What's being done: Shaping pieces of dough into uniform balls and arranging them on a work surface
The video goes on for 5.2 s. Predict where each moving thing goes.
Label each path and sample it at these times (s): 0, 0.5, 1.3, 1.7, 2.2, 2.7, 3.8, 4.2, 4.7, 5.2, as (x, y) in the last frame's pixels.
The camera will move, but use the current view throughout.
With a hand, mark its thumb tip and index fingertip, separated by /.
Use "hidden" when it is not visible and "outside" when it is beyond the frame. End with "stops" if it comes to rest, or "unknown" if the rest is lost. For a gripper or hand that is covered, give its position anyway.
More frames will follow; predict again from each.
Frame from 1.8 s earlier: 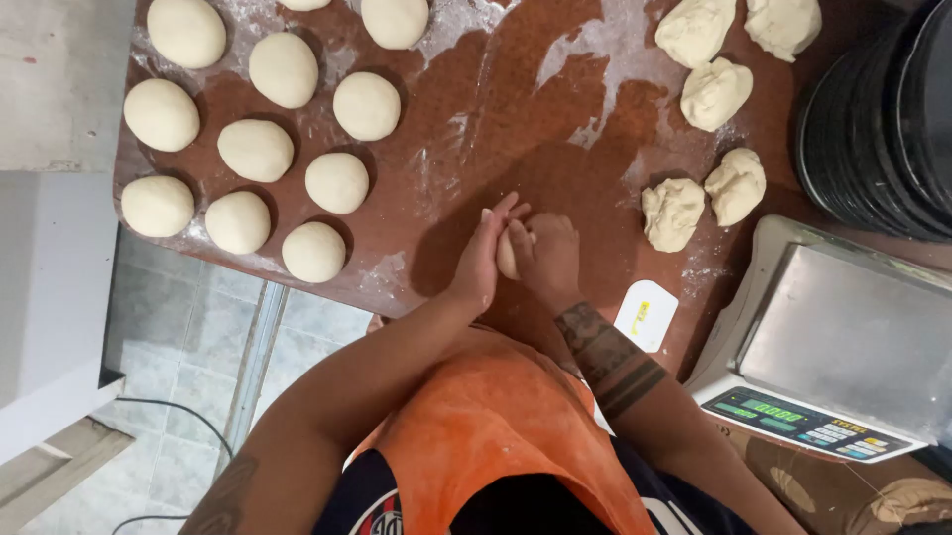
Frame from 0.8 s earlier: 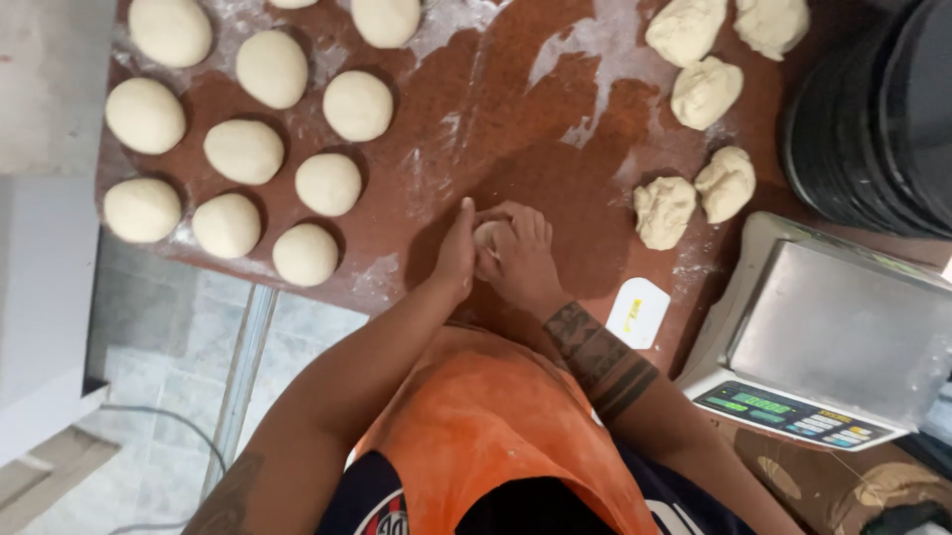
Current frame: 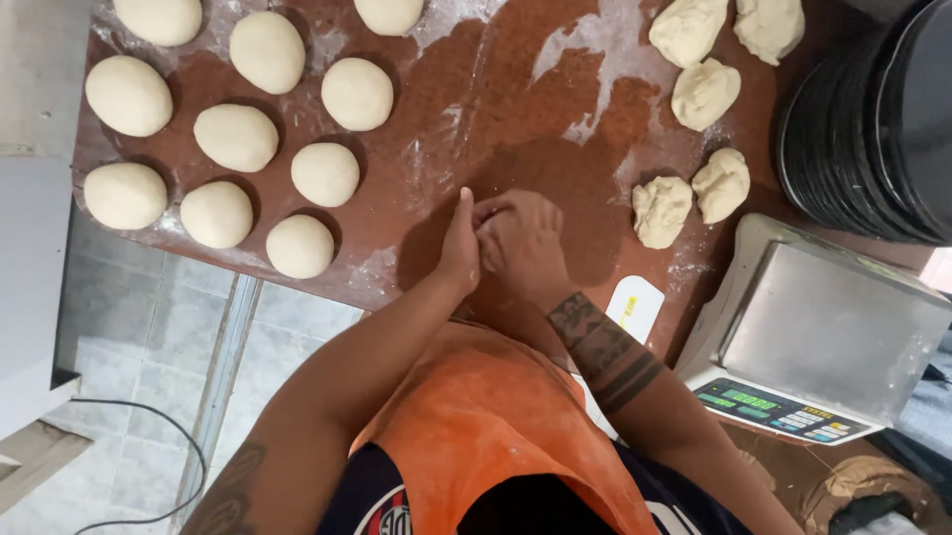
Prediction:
pale dough ball: (494, 238) (485, 243) (476, 245) (474, 170) outside outside stops
pale dough piece: hidden hidden hidden outside outside outside (528, 274) (540, 260) (533, 265) (528, 247)
left hand: (464, 194)/(510, 196) (475, 206)/(484, 198) (491, 260)/(474, 229) (419, 193)/(394, 161) (254, 264)/(274, 259) (293, 265)/(308, 262) (563, 247)/(542, 228) (529, 231)/(505, 219) (542, 237)/(519, 241) (529, 215)/(533, 229)
right hand: (471, 226)/(501, 237) (540, 212)/(504, 214) (519, 258)/(517, 248) (470, 163)/(491, 138) outside (584, 2)/outside (566, 221)/(533, 235) (559, 234)/(559, 228) (539, 257)/(537, 241) (547, 235)/(544, 207)

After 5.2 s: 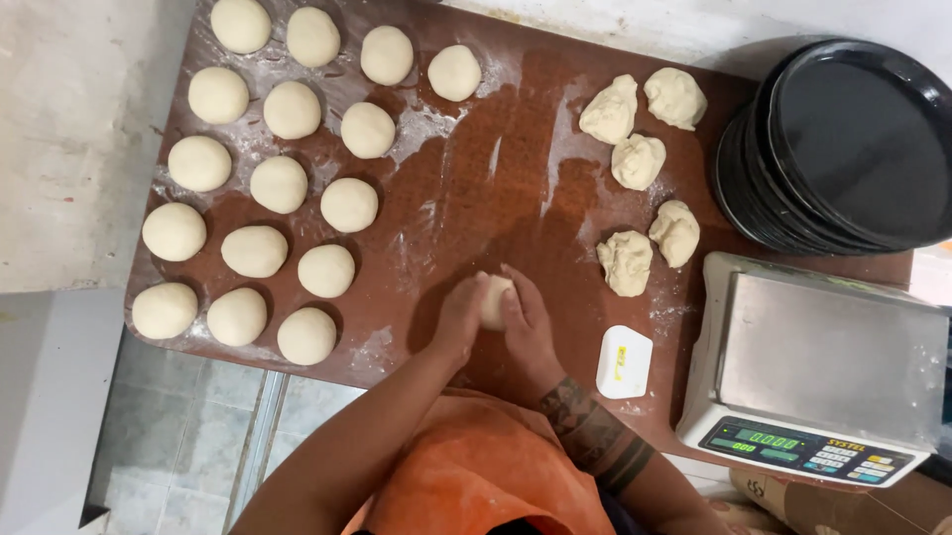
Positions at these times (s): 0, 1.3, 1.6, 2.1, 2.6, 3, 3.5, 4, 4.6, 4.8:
pale dough piece: (495, 302) (489, 300) (486, 311) (480, 324) (483, 332) (480, 324) (457, 310) (454, 298) (457, 320) (455, 300)
left hand: (486, 272)/(496, 286) (484, 280)/(476, 288) (467, 273)/(474, 299) (445, 286)/(459, 301) (430, 283)/(457, 277) (439, 280)/(467, 276) (433, 275)/(454, 284) (421, 278)/(458, 270) (425, 276)/(449, 274) (431, 280)/(456, 273)
right hand: (508, 288)/(504, 266) (487, 287)/(491, 305) (501, 280)/(497, 264) (479, 302)/(482, 310) (472, 307)/(487, 318) (476, 300)/(493, 314) (444, 306)/(455, 302) (442, 302)/(467, 295) (451, 304)/(470, 312) (441, 289)/(468, 288)

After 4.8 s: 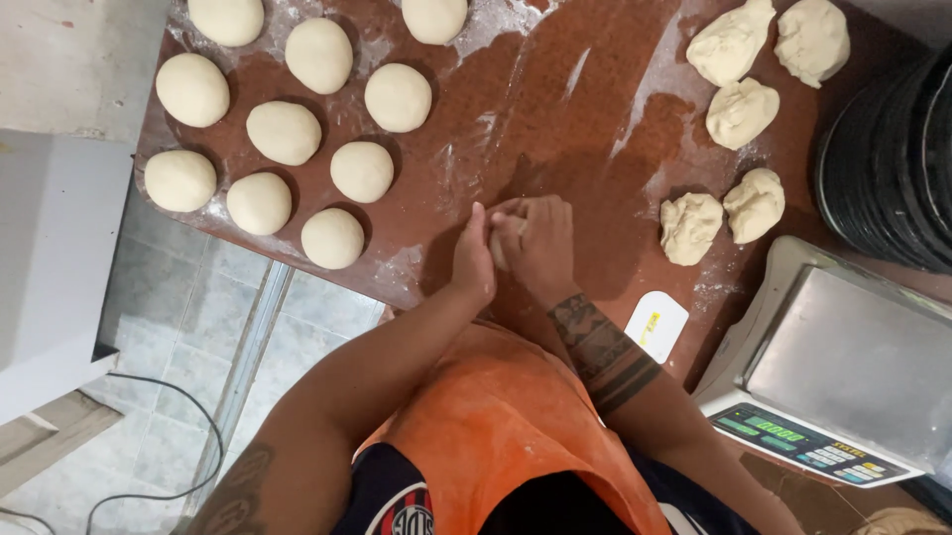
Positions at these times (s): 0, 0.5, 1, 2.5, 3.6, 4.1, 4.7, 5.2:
pale dough piece: (509, 235) (509, 252) (496, 259) (507, 34) (517, 38) stops
pale dough piece: (729, 42) (729, 42) (729, 42) (729, 42) (540, 233) (570, 259) (530, 260) (517, 257)
left hand: (482, 205)/(509, 202) (483, 198)/(510, 203) (469, 203)/(489, 205) (370, 215)/(384, 219) (503, 220)/(489, 207) (578, 240)/(553, 256) (505, 211)/(514, 227) (510, 198)/(514, 216)
right hand: (493, 218)/(522, 223) (513, 228)/(529, 243) (506, 217)/(504, 232) (504, 17)/(541, 6) (554, 238)/(547, 208) (641, 252)/(594, 231) (598, 270)/(570, 242) (578, 242)/(550, 235)

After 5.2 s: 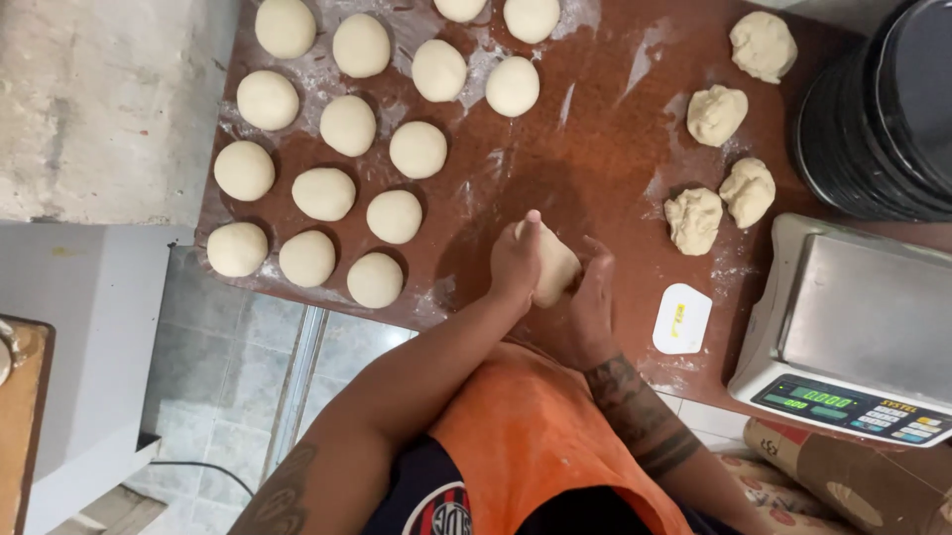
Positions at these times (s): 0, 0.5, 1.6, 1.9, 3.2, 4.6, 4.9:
pale dough piece: (547, 265) (549, 309) (577, 268) (555, 295) (551, 287) (537, 268) (545, 285)
left hand: (534, 212)/(538, 230) (534, 259)/(535, 272) (563, 244)/(559, 251) (560, 251)/(552, 248) (562, 250)/(565, 261) (519, 232)/(544, 237) (525, 234)/(560, 234)
right hand: (602, 238)/(575, 238) (545, 299)/(564, 295) (588, 250)/(583, 242) (562, 255)/(560, 279) (568, 234)/(555, 256) (531, 280)/(556, 235) (537, 278)/(549, 282)

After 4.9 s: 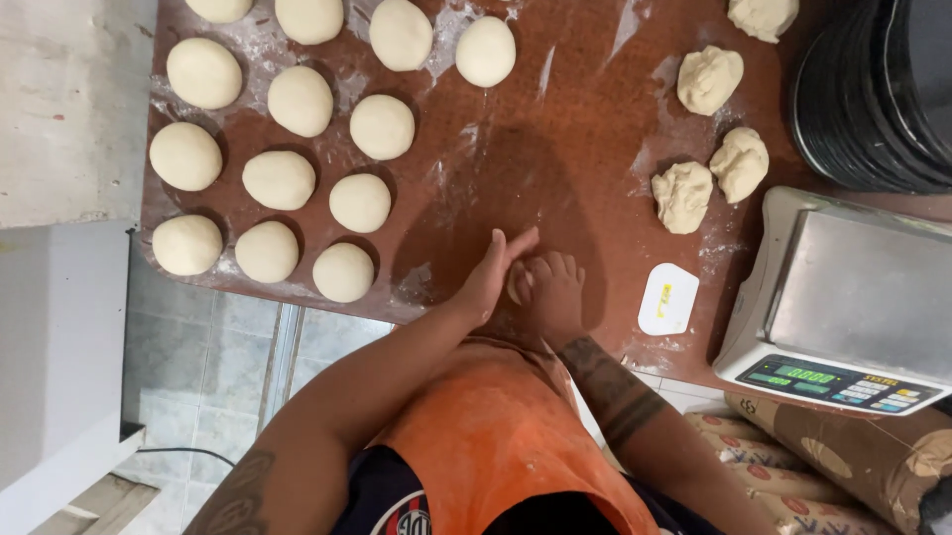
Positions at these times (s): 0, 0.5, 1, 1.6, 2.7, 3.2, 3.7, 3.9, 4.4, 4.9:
pale dough piece: (524, 281) (522, 278) (517, 280) (513, 251) (508, 277) (490, 272) (500, 261) (504, 280) (468, 241) (480, 263)
left hand: (501, 229)/(540, 224) (505, 227)/(531, 228) (493, 224)/(515, 220) (492, 228)/(520, 230) (479, 209)/(505, 216) (478, 201)/(516, 224) (450, 215)/(512, 220) (466, 218)/(495, 219) (481, 218)/(466, 204) (498, 278)/(489, 246)
right hand: (516, 270)/(529, 273) (523, 268)/(537, 270) (508, 272)/(524, 283) (496, 258)/(518, 231) (501, 253)/(518, 268) (481, 255)/(504, 264) (498, 249)/(516, 247) (501, 263)/(518, 271) (567, 275)/(557, 262) (565, 310)/(556, 309)

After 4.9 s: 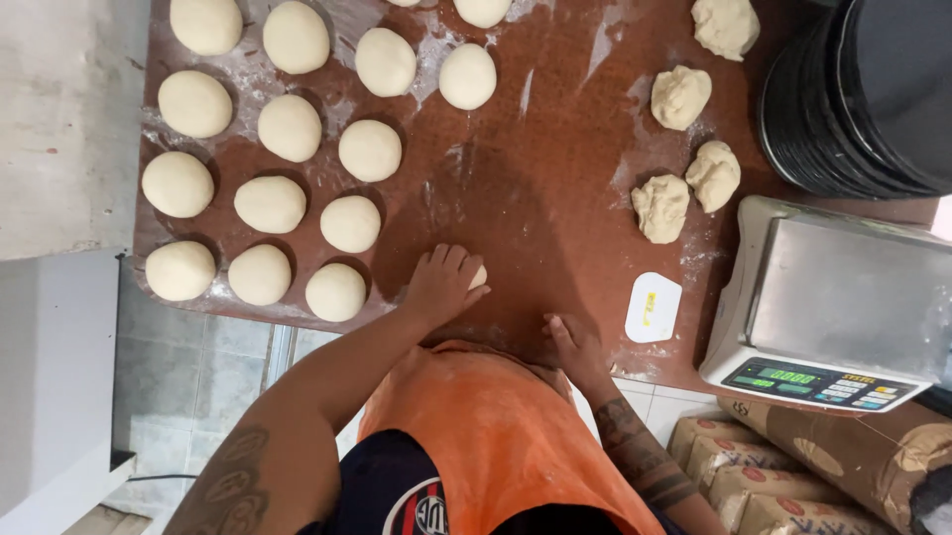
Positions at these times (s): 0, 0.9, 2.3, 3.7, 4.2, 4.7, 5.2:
pale dough piece: (467, 276) (460, 152) (453, 163) stops
pale dough piece: (660, 208) (673, 192) (524, 294) (515, 294) (511, 292) (539, 286) (537, 280)
left hand: (486, 290)/(476, 259) (469, 145)/(439, 96) (538, 266)/(527, 251) (518, 257)/(508, 264) (501, 258)/(498, 252) (521, 262)/(515, 251) (521, 241)/(526, 261)
right hand: (552, 319)/(544, 318) (637, 230)/(676, 192) (575, 270)/(547, 258) (581, 256)/(514, 260) (492, 292)/(499, 278) (529, 279)/(527, 276) (561, 267)/(544, 243)

